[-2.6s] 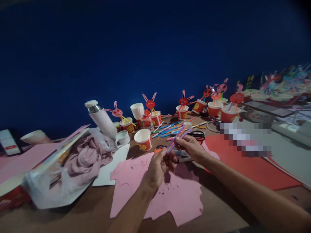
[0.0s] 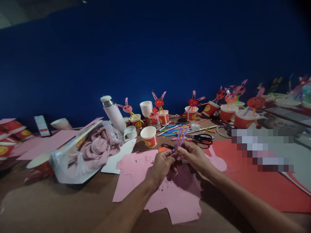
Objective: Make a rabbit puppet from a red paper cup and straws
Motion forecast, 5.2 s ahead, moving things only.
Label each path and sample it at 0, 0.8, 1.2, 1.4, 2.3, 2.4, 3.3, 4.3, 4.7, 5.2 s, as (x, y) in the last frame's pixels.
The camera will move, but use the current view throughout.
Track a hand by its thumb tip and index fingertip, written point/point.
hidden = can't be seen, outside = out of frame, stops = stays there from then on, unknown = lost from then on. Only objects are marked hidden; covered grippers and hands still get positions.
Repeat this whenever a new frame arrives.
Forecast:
bunch of purple and orange straws: (179, 141) (175, 144) (171, 146) (171, 146) (171, 145) (172, 144) (171, 145) (170, 146) (168, 147) (163, 148)
left hand: (178, 153)/(178, 159) (172, 148)/(175, 148) (170, 146)/(173, 148) (170, 147)/(171, 146) (169, 146)/(168, 146) (170, 147)/(170, 145) (167, 146)/(165, 147) (171, 147)/(169, 147) (169, 146)/(169, 147) (164, 144)/(164, 145)
right hand: (177, 148)/(175, 150) (175, 151)/(174, 154) (175, 157)/(176, 161) (175, 156)/(175, 161) (171, 158)/(171, 156) (172, 156)/(172, 155) (172, 158)/(172, 157) (171, 159)/(171, 159) (177, 150)/(174, 150) (194, 141)/(196, 145)

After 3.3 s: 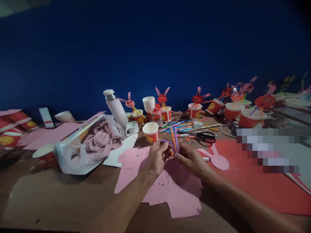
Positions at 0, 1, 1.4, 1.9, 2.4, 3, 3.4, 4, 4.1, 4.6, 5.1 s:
bunch of purple and orange straws: (174, 141) (173, 142) (171, 143) (166, 144) (161, 142) (159, 140) (160, 141) stops
white marker with black cap: (205, 159) (205, 159) (205, 159) (205, 159) (205, 159) (181, 148) (178, 154) (186, 156) stops
left hand: (170, 142)/(167, 143) (174, 143)/(172, 143) (172, 142)/(172, 144) (167, 140)/(166, 141) (166, 138)/(164, 140) (158, 138)/(164, 135) (159, 139)/(165, 135) stops
right hand: (174, 154)/(174, 154) (173, 156)/(173, 155) (180, 147)/(176, 146) (197, 138)/(199, 142) (197, 159)/(195, 158) (191, 150)/(191, 151) (189, 156)/(188, 155) (198, 136)/(199, 141) (200, 135)/(200, 140) (221, 153)/(224, 156) (222, 157)/(225, 159)

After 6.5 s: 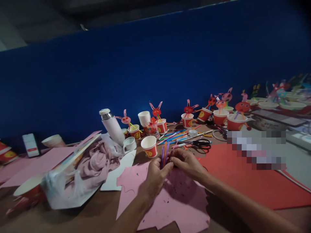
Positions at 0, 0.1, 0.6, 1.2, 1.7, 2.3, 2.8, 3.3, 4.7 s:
bunch of purple and orange straws: (165, 155) (161, 154) (156, 157) (159, 160) (158, 161) (158, 159) (158, 162) stops
pink rabbit face cutout: (173, 154) (171, 155) (169, 158) (175, 152) (195, 149) (202, 155) stops
left hand: (174, 163)/(171, 156) (172, 161)/(169, 155) (165, 156)/(161, 160) (161, 155)/(164, 156) (159, 154)/(162, 153) (159, 154)/(164, 154) (153, 152)/(163, 153) (158, 153)/(162, 153) (159, 154)/(161, 157)
right hand: (172, 158)/(170, 160) (172, 159)/(167, 160) (175, 154)/(171, 153) (180, 150)/(182, 154) (200, 147)/(202, 150) (208, 149)/(213, 154) (196, 138)/(200, 143) (192, 142)/(195, 147) (189, 146)/(188, 146)

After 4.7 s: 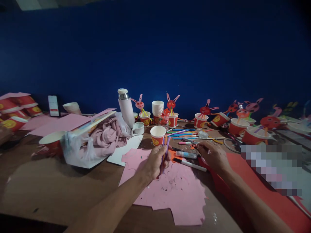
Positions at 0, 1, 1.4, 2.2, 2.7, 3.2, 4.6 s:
bunch of purple and orange straws: (165, 152) (162, 148) (161, 149) (164, 149) (165, 152) (167, 154) (151, 119)
left hand: (169, 145)/(169, 149) (165, 144)/(167, 146) (160, 140)/(165, 145) (163, 142)/(168, 146) (165, 144)/(169, 147) (169, 144)/(171, 145) (157, 121)/(155, 119)
right hand: (199, 146)/(197, 146) (191, 154)/(189, 152) (190, 155)/(188, 152) (198, 146)/(196, 147) (196, 146)/(194, 147) (181, 156)/(176, 153) (164, 132)/(166, 119)

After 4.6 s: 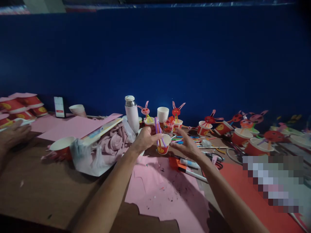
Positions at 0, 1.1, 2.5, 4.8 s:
bunch of purple and orange straws: (159, 132) (169, 148) (170, 162) hidden
red paper cup: (163, 144) (172, 167) (175, 166) (175, 166)
left hand: (166, 134)/(163, 132) (174, 150)/(172, 149) (173, 163)/(177, 164) unknown
right hand: (171, 144)/(173, 129) (173, 177)/(177, 151) (174, 176)/(175, 155) (183, 163)/(174, 156)

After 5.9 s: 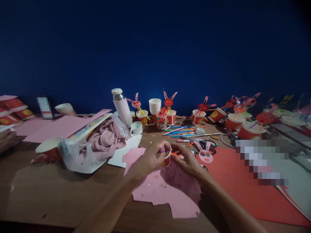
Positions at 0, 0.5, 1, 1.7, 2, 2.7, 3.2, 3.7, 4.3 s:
bunch of purple and orange straws: (163, 150) (166, 151) (166, 149) (171, 147) (171, 147) (170, 145) (169, 145) (167, 145) (167, 151)
left hand: (166, 151)/(171, 152) (169, 153)/(172, 153) (167, 152)/(171, 152) (171, 149)/(169, 154) (172, 150)/(170, 155) (172, 149)/(169, 153) (169, 150)/(170, 153) (171, 154)/(173, 157) (173, 154)/(176, 150)
right hand: (174, 156)/(168, 146) (167, 162)/(166, 146) (167, 161)/(167, 147) (168, 162)/(167, 148) (168, 164)/(167, 148) (169, 163)/(167, 145) (175, 155)/(166, 148) (174, 152)/(167, 151) (175, 151)/(169, 149)

